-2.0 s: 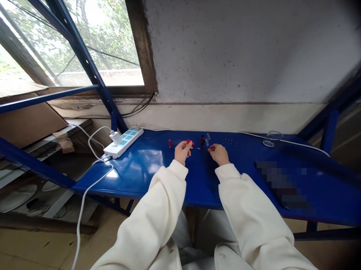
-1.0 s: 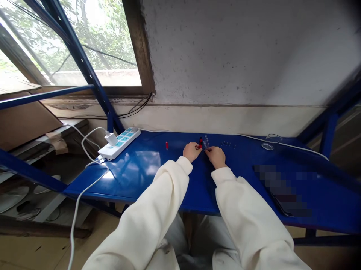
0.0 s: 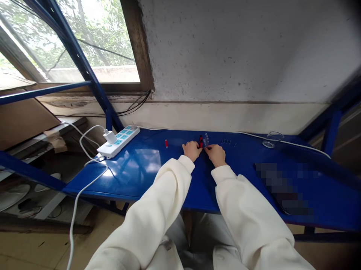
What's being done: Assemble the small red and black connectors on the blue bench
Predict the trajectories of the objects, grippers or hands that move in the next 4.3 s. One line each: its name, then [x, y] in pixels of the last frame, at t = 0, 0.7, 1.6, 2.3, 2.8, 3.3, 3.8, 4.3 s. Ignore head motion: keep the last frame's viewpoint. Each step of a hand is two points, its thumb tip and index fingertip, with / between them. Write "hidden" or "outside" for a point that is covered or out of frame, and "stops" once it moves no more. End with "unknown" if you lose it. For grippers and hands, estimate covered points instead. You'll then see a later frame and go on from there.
red connector housing: [166, 143] [166, 143] [165, 141] [187, 142] [189, 144] [188, 144] [185, 142] [200, 148]
clear plastic connector insert: hidden hidden hidden hidden [195, 147] [194, 147] [194, 144] [208, 150]
left hand: [202, 148]/[199, 148] [173, 143]/[155, 139] [171, 138]/[169, 140] [187, 144]/[189, 140] [188, 144]/[189, 141] [187, 144]/[189, 141] [185, 141]/[186, 139] [206, 151]/[204, 151]
right hand: [205, 148]/[207, 149] [206, 150]/[209, 157] [192, 151]/[197, 160] [195, 148]/[192, 152] [192, 150]/[194, 144] [192, 149]/[190, 145] [198, 149]/[197, 148] [208, 152]/[209, 152]

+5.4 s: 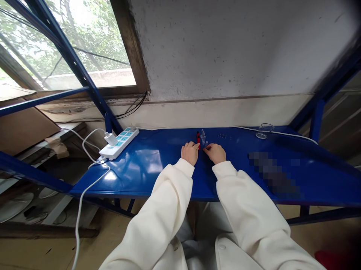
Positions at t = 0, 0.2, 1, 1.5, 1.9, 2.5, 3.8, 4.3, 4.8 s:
red connector housing: [198, 146] [199, 145] [200, 142] [198, 141] [198, 141] [198, 144] hidden [198, 143] [187, 143]
left hand: [198, 148]/[200, 144] [198, 147]/[199, 145] [198, 143]/[198, 142] [195, 143]/[195, 142] [196, 143]/[195, 141] [197, 144]/[200, 142] [199, 145]/[202, 140] [199, 143]/[199, 143] [191, 145]/[188, 148]
right hand: [205, 149]/[206, 149] [205, 149]/[207, 149] [200, 149]/[202, 150] [202, 148]/[203, 149] [203, 148]/[204, 149] [202, 149]/[204, 149] [200, 148]/[201, 148] [198, 147]/[201, 150] [194, 150]/[195, 150]

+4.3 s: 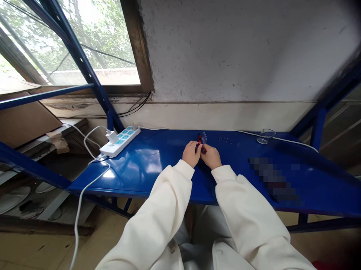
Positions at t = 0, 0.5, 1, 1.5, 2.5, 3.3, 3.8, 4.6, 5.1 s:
red connector housing: [199, 146] [189, 144] [164, 142] stops
left hand: [201, 146]/[201, 146] [192, 147]/[189, 150] [166, 145]/[164, 147] [167, 147]/[160, 144] [198, 147]/[200, 145] [193, 145]/[195, 146] [193, 143]/[194, 143] [195, 150]/[201, 139] [194, 148]/[200, 142]

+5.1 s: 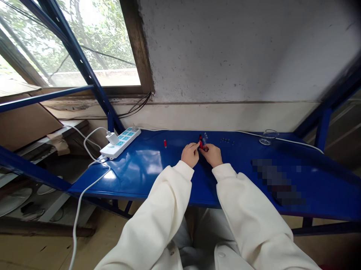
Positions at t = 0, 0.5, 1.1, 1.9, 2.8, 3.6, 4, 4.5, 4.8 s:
red connector housing: [201, 146] [199, 148] [190, 139] [170, 143] stops
left hand: [195, 149]/[201, 143] [197, 145]/[198, 145] [190, 135]/[189, 137] [170, 140]/[170, 141] stops

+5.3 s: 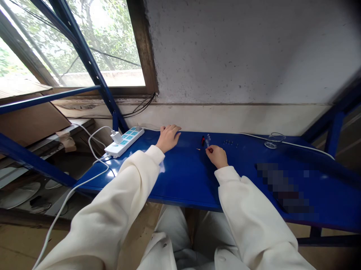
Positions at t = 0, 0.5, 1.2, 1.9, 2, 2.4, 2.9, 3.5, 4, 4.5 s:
black connector housing: hidden hidden [201, 145] [195, 148] [194, 148] [193, 147] [192, 145] [193, 145] [199, 148] [198, 147]
left hand: [179, 134]/[181, 130] [202, 148]/[206, 137] [200, 146]/[200, 146] [193, 148]/[192, 147] [193, 148]/[192, 147] [191, 146]/[189, 146] [189, 146]/[188, 146] [190, 145]/[190, 145] [198, 148]/[197, 142] [197, 146]/[195, 145]
right hand: [207, 150]/[206, 151] [210, 150]/[209, 148] [205, 151]/[205, 146] [204, 151]/[204, 146] [203, 152]/[202, 147] [207, 144]/[206, 143] [207, 144]/[207, 145] [205, 144]/[206, 146] [206, 143]/[207, 145] [204, 144]/[204, 145]

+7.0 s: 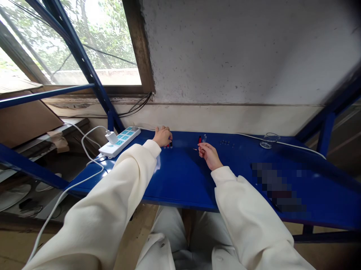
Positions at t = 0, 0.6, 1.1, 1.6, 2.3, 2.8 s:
left hand: [171, 141]/[171, 140] [188, 137]/[190, 136] [193, 150]/[197, 149] [193, 150]/[196, 149] [198, 145]/[200, 137] [196, 142]/[197, 141]
right hand: [200, 145]/[200, 146] [208, 146]/[208, 145] [204, 145]/[207, 144] [203, 144]/[204, 144] [205, 146]/[206, 147] [204, 147]/[205, 148]

